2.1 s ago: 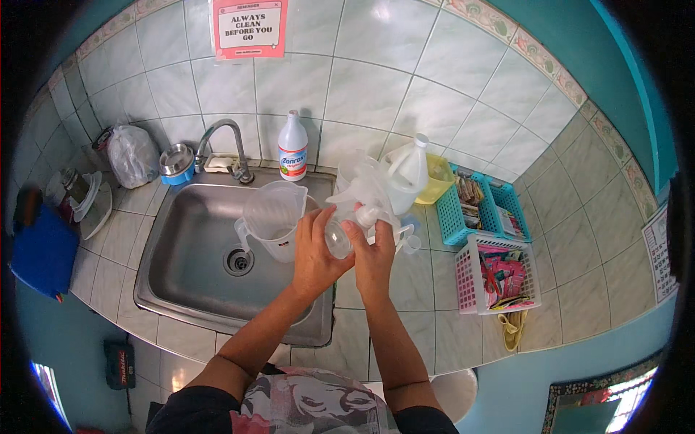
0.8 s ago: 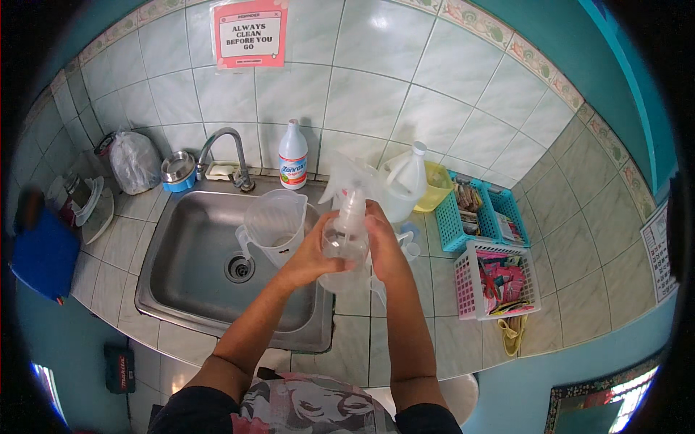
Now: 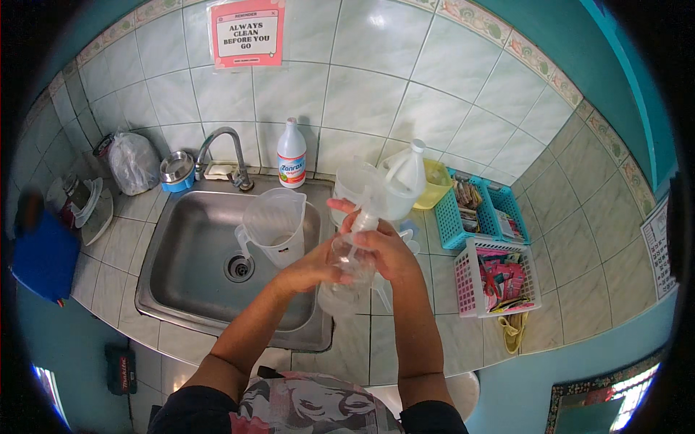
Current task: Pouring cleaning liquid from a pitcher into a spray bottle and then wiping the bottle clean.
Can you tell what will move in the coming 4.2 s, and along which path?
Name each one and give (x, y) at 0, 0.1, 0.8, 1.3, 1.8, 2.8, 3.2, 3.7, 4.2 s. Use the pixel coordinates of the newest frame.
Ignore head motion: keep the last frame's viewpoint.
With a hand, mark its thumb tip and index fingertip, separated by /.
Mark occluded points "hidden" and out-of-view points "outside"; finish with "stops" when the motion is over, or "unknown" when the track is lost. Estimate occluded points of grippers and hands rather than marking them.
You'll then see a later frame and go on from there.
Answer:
clear plastic spray bottle: (347, 273) (351, 239) (348, 298) (342, 303) (360, 266) (354, 271) stops
white trigger spray head: (370, 203) (377, 200) (387, 220) (396, 252) (391, 249) (354, 252) stops
large translucent plastic pitcher: (275, 226) (275, 226) (275, 226) (275, 226) (275, 226) (275, 226) (287, 241) (296, 268) (297, 271)
left hand: (349, 281)/(359, 239) (362, 260)/(347, 213) (325, 284)/(377, 273) (334, 302)/(370, 271) (348, 279)/(345, 230) (241, 249)/(234, 236) (252, 256)/(254, 240) (255, 276)/(262, 263) (256, 277)/(261, 259)
right hand: (359, 245)/(339, 220) (348, 221)/(349, 210) (389, 256)/(347, 222) (367, 291)/(349, 283) (361, 253)/(359, 240) (411, 278)/(414, 270) (280, 239)/(284, 239) (275, 267)/(274, 258) (272, 264)/(272, 256)

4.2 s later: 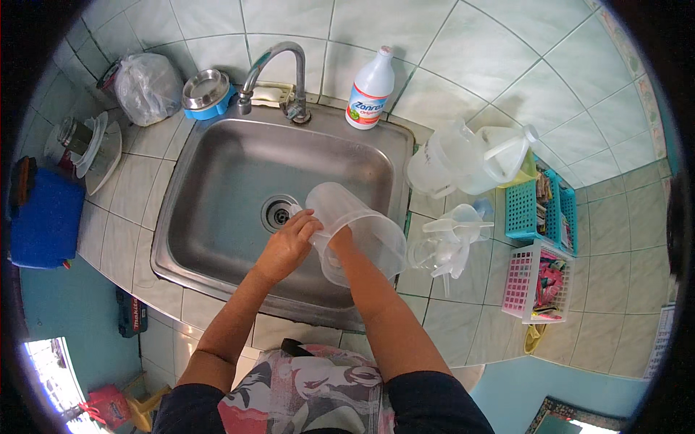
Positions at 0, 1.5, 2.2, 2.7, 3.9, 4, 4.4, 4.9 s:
large translucent plastic pitcher: (354, 234) (350, 235) (351, 235) (351, 236) (343, 237) (346, 238) (338, 238) (333, 237)
left hand: (308, 242)/(319, 224) (300, 245)/(308, 227) (301, 245)/(309, 227) (301, 246)/(312, 227) (292, 244)/(300, 224) (296, 243)/(303, 224) (291, 242)/(302, 222) (288, 241)/(299, 221)
right hand: (315, 211)/(315, 200) (320, 221)/(322, 215) (320, 224)/(321, 218) (319, 226)/(321, 217) (317, 220)/(317, 215) (321, 224)/(320, 220) (318, 220)/(317, 218) (314, 225)/(317, 225)

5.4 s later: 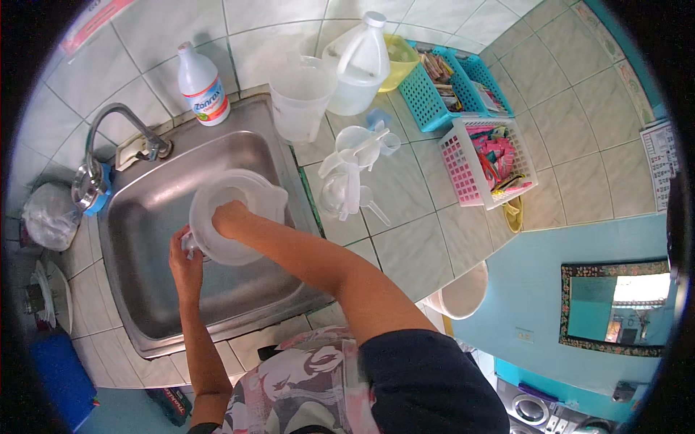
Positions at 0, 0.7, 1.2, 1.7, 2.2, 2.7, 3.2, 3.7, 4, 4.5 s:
clear plastic spray bottle: (332, 195) (332, 195) (332, 195) (332, 195) (332, 195) (332, 195) (332, 195) (339, 196) (340, 194) (350, 248)
white trigger spray head: (349, 189) (349, 189) (349, 189) (349, 189) (349, 189) (349, 189) (349, 189) (347, 185) (347, 186) (394, 202)
large translucent plastic pitcher: (236, 217) (210, 196) (241, 240) (237, 250) (233, 254) (233, 251) (224, 249) (239, 249) stops
left hand: (197, 247)/(189, 231) (167, 229)/(158, 215) (223, 225)/(225, 218) (271, 248)/(271, 238) (260, 254)/(261, 244) (253, 251)/(256, 243) (251, 254)/(254, 246) (204, 223)/(208, 206) (247, 216)/(243, 164) (354, 208)/(349, 179)
right hand: (227, 229)/(226, 226) (216, 235)/(211, 231) (243, 287)/(240, 282) (290, 300)/(283, 292) (298, 285)/(293, 275) (303, 282)/(301, 273) (331, 238)/(343, 217) (317, 213)/(353, 178) (315, 205)/(346, 173) (343, 263)/(327, 206)

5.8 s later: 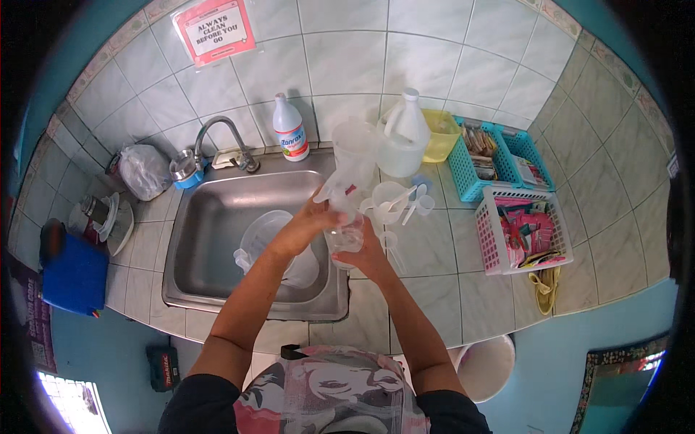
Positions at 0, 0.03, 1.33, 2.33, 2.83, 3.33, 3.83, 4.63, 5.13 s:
clear plastic spray bottle: (345, 240) (346, 240) (362, 237) stops
white trigger spray head: (340, 187) (340, 187) (357, 202) (384, 180) (379, 177) (378, 171) (383, 175) stops
large translucent plastic pitcher: (278, 250) (278, 250) (278, 250) (278, 250) (285, 246) (286, 220) (303, 208) (297, 192) (299, 191)
left hand: (342, 207)/(344, 185) (339, 208)/(345, 185) (368, 225)/(353, 206) (267, 289)/(272, 287) (244, 249)/(259, 237) (247, 221)/(258, 211) (280, 186)/(278, 183) (298, 167)/(289, 170) (306, 167)/(292, 164)
right hand: (332, 257)/(349, 214) (333, 256)/(349, 213) (350, 250)/(370, 219) (378, 203)/(396, 184) (376, 197)/(394, 175) (374, 194)/(393, 173) (375, 191)/(393, 171) (368, 191)/(389, 171) (368, 191)/(390, 170)

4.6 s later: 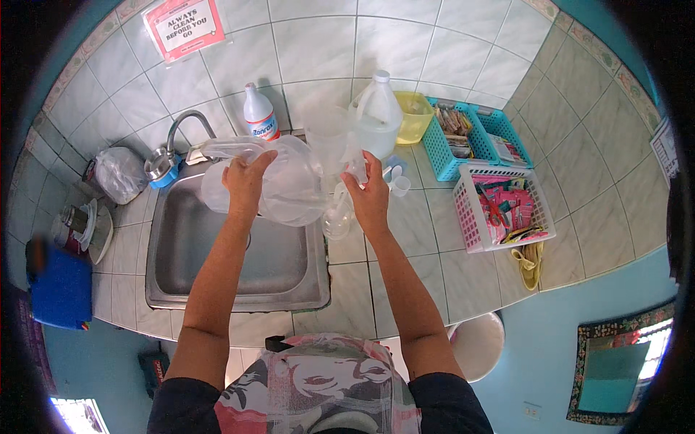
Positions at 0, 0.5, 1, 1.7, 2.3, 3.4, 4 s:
left hand: (271, 154)/(262, 158) (278, 153)/(265, 152) (284, 150)/(267, 150) (286, 149)/(268, 147) (286, 150)/(269, 148) (290, 150)/(273, 146) (267, 156)/(258, 154)

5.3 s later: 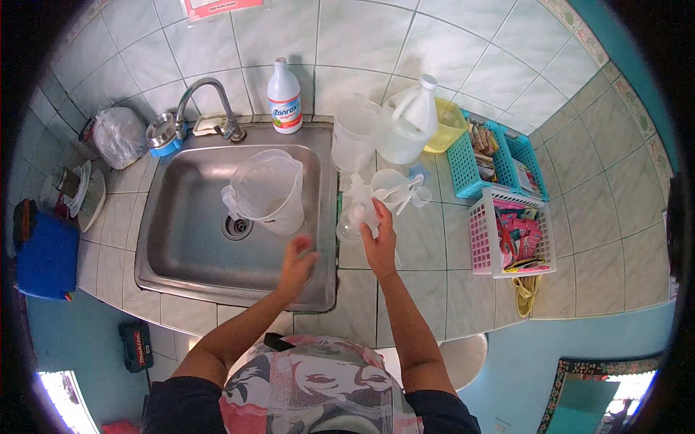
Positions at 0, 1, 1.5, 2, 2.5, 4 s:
clear plastic spray bottle: (352, 222) (355, 220) (411, 309) (473, 297) (475, 310) (537, 337)
white trigger spray head: (364, 200) (375, 197) (424, 248) (489, 263) (493, 277) (557, 307)
left hand: (317, 254)/(305, 236) (362, 231)/(340, 203) (375, 316)/(390, 285) (460, 302)/(467, 254) (452, 325)/(475, 280) (503, 343)/(525, 321)
right hand: (360, 224)/(376, 200) (348, 222)/(365, 208) (429, 285)/(410, 249) (461, 302)/(487, 297) (498, 306)/(511, 283) (558, 327)/(561, 281)

